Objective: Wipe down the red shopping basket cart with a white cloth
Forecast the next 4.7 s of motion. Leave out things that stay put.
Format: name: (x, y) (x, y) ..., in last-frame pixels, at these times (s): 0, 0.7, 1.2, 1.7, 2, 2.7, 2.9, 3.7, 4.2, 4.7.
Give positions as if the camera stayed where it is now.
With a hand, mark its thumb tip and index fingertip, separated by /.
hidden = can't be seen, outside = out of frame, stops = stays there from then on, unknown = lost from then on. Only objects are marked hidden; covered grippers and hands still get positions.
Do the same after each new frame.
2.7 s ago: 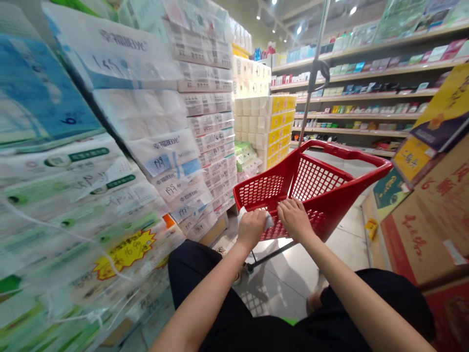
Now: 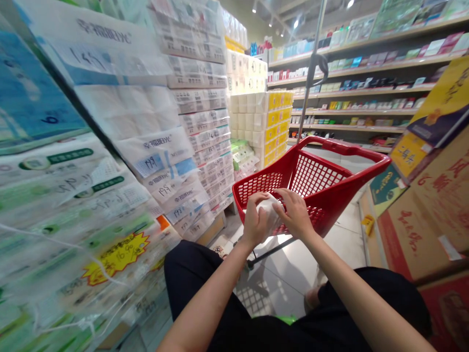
white cloth: (268, 211) (309, 199) (268, 221) (333, 193) (310, 203) (289, 214) (302, 206) (272, 220) (267, 219) (267, 217)
left hand: (265, 206)/(267, 198) (264, 213)/(263, 213) (262, 222)/(260, 220) (261, 218)/(258, 220) (262, 218)/(259, 221) (264, 219)/(261, 206) (269, 221)/(264, 207) (267, 221)/(271, 209) (262, 206)/(265, 202) (284, 215)/(278, 211)
right hand: (274, 205)/(273, 191) (307, 199)/(304, 191) (265, 215)/(264, 211) (331, 194)/(326, 186) (306, 201)/(304, 196) (292, 207)/(289, 202) (303, 200)/(301, 197) (287, 200)/(278, 195) (287, 202)/(289, 206) (291, 203)/(291, 207)

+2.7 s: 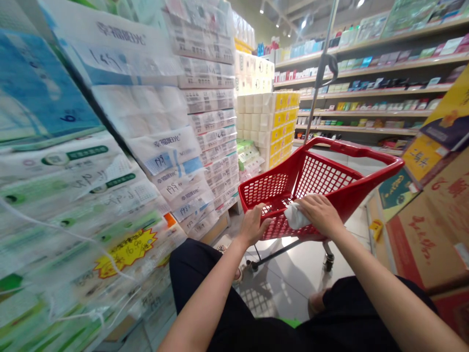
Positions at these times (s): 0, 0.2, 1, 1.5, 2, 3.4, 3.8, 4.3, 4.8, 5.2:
red shopping basket cart: (305, 192) (304, 191) (304, 189) (307, 190) (307, 190) (301, 197) (295, 194) (286, 194) stops
white cloth: (296, 215) (309, 207) (278, 221) (273, 220) (272, 217) (286, 232) (299, 240) (262, 226) (290, 238) (273, 232)
left hand: (270, 220)/(267, 207) (275, 222)/(270, 208) (273, 222)/(277, 209) (268, 206)/(271, 203) (290, 216)/(284, 212) (298, 241)/(294, 230) (306, 242)/(304, 232) (269, 232)/(269, 226) (299, 242)/(296, 237) (280, 237)/(277, 228)
right hand: (299, 208)/(295, 203) (310, 202)/(308, 199) (294, 201)/(285, 195) (294, 203)/(295, 207) (298, 204)/(298, 209) (319, 205)/(312, 202) (300, 211)/(296, 208) (290, 215)/(295, 225) (291, 216)/(284, 214) (291, 219)/(291, 224)

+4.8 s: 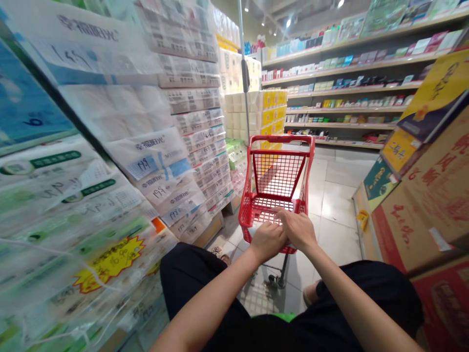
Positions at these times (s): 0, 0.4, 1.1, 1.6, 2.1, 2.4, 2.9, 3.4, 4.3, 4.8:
red shopping basket cart: (277, 193) (279, 192) (275, 192) (276, 192) (274, 190) (272, 190) (275, 193) (281, 192) (297, 191) (305, 193)
white cloth: (281, 235) (264, 230) (276, 232) (264, 224) (285, 231) (291, 212) (271, 232) (285, 212) (274, 224) (312, 205)
left hand: (289, 238)/(286, 233) (271, 234)/(268, 225) (285, 235)/(285, 226) (267, 219)/(268, 213) (272, 222)/(266, 229) (268, 223)/(262, 229) (254, 219)/(249, 228) (249, 219)/(245, 228) (271, 213)/(270, 210) (273, 214)/(269, 207)
right hand: (281, 213)/(274, 211) (280, 216)/(281, 221) (278, 213)/(271, 203) (265, 231)/(263, 225) (292, 229)/(284, 220) (299, 209)/(291, 203) (267, 232)/(270, 230) (287, 206)/(287, 208) (273, 219)/(275, 217) (316, 202)/(318, 200)

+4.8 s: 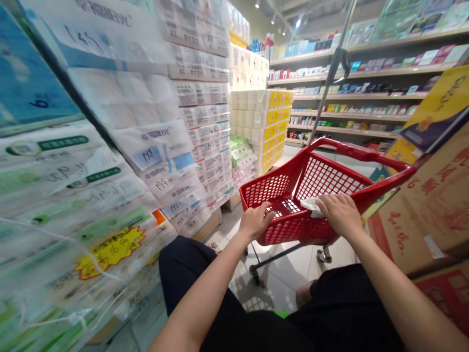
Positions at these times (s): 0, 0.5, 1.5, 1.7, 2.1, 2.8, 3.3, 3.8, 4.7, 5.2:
red shopping basket cart: (308, 194) (309, 195) (309, 196) (308, 196) (307, 197) (298, 197) stops
white cloth: (313, 206) (271, 218) (262, 223) (261, 221) (268, 221) (298, 208) (287, 208) (240, 207) (242, 209) (245, 210)
left hand: (275, 213)/(270, 206) (270, 211)/(267, 202) (262, 206)/(266, 204) (267, 213)/(267, 205) (263, 208)/(270, 209) (297, 210)/(291, 207) (283, 209)/(282, 208) (237, 209)/(240, 205) (243, 211)/(244, 206) (258, 210)/(256, 209)
right hand: (318, 203)/(320, 201) (274, 214)/(277, 215) (263, 222)/(261, 213) (270, 222)/(262, 209) (335, 202)/(345, 201) (313, 210)/(320, 205) (318, 210)/(319, 203) (298, 209)/(308, 204) (282, 212)/(286, 209) (279, 216)/(286, 209)

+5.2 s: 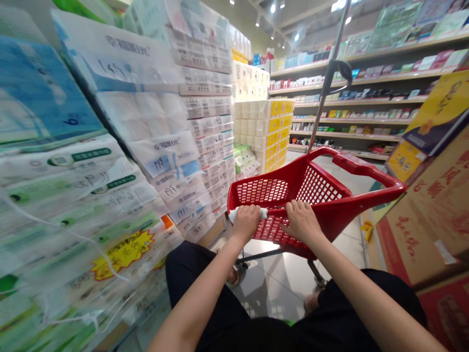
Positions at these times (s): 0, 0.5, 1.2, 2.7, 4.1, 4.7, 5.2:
white cloth: (249, 214) (259, 214) (245, 215) (238, 219) (265, 220) (319, 210) (269, 219)
left hand: (261, 214)/(259, 213) (265, 216)/(265, 212) (252, 217)/(253, 211) (239, 213)/(239, 218) (261, 207)/(261, 203) (266, 213)/(263, 216) (269, 214)/(266, 201)
right hand: (282, 220)/(288, 213) (284, 220)/(288, 212) (285, 221)/(289, 212) (286, 222)/(290, 214) (271, 217)/(269, 212) (332, 207)/(326, 197) (278, 219)/(270, 209)

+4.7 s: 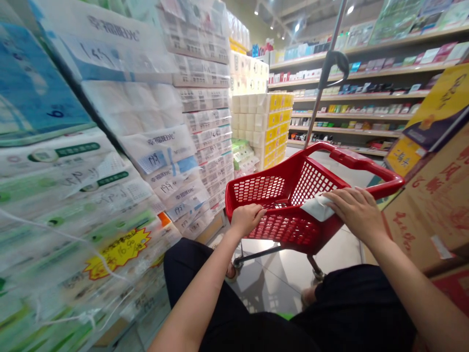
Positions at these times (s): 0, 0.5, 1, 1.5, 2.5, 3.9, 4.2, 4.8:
white cloth: (320, 207) (269, 216) (273, 215) (249, 214) (278, 212) (320, 209) (321, 209) (281, 216)
left hand: (265, 211)/(263, 213) (269, 211)/(266, 198) (270, 214)/(271, 205) (240, 229)/(251, 220) (280, 222)/(285, 214) (257, 206)/(259, 208) stops
right hand: (333, 205)/(327, 193) (277, 217)/(269, 206) (289, 203)/(291, 205) (289, 202)/(294, 210) (286, 206)/(287, 199) (329, 214)/(317, 203) (328, 214)/(322, 201) (292, 221)/(282, 210)

